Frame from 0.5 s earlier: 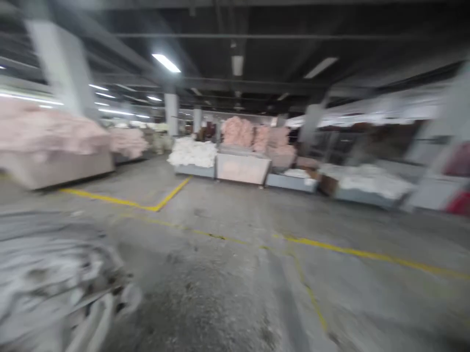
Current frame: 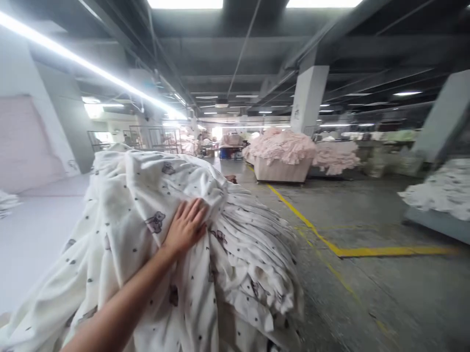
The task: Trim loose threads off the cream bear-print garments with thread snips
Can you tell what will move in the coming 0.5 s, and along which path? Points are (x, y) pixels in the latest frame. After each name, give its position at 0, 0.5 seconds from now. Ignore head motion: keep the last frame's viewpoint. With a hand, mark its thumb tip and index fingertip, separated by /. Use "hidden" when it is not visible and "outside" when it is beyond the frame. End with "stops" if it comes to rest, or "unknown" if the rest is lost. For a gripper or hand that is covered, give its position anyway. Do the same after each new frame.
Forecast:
tied bundle of cream bear-print garments: (147, 240) (173, 220)
left hand: (205, 222)/(208, 207) (224, 239)/(224, 235)

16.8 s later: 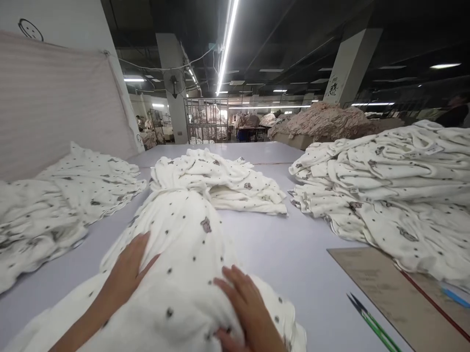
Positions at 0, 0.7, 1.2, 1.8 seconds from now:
green thread snips: (375, 326) (376, 328) (359, 332) (306, 345)
tied bundle of cream bear-print garments: (187, 230) (184, 258) (191, 252) (181, 240)
left hand: (152, 259)/(155, 233) outside/(255, 317) (270, 278)/(266, 286) (260, 259)/(258, 271)
right hand: (216, 346)/(216, 289) (374, 332)/(374, 330) unknown

